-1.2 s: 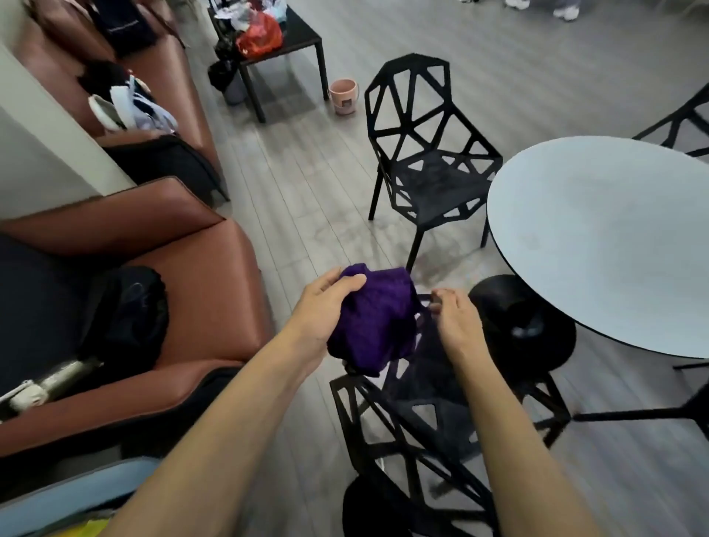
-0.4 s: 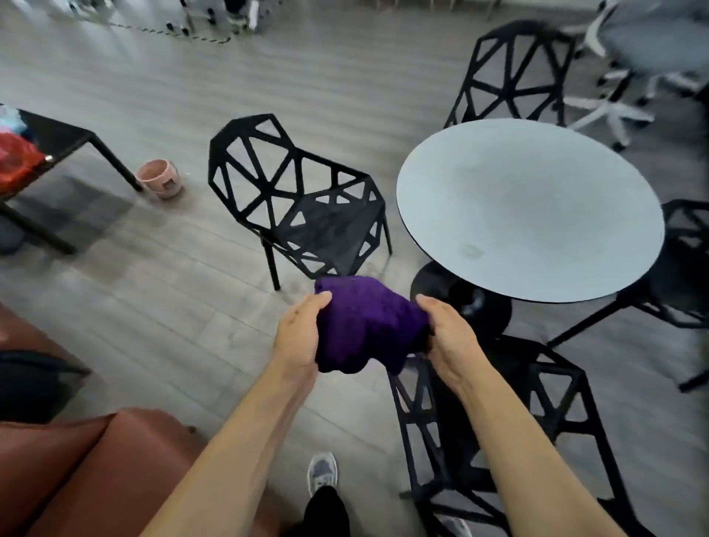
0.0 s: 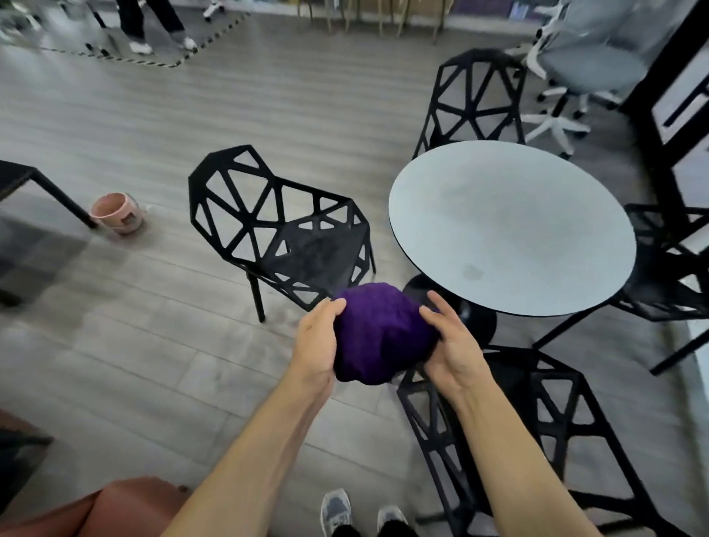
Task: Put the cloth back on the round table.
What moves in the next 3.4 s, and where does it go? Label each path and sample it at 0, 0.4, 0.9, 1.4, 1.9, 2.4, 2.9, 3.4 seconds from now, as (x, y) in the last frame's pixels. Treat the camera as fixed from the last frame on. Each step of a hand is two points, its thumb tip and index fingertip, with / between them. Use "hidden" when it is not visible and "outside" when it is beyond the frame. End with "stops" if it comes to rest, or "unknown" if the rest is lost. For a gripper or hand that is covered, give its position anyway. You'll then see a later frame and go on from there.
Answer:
purple cloth: (380, 332) (412, 255) (424, 185) (403, 138) (449, 125) (482, 125) (478, 138) (468, 138)
left hand: (346, 304)/(359, 305) (396, 224)/(403, 226) (411, 155)/(418, 159) (396, 108)/(396, 115) (442, 105)/(443, 97) (463, 123)/(466, 102) (464, 150)/(461, 131) (449, 131)/(458, 124)
right hand: (417, 312)/(422, 294) (440, 238)/(418, 244) (447, 166)/(436, 170) (425, 138)/(439, 128) (471, 140)/(471, 139) (504, 125)/(515, 123) (500, 126)/(504, 122) (482, 139)/(482, 137)

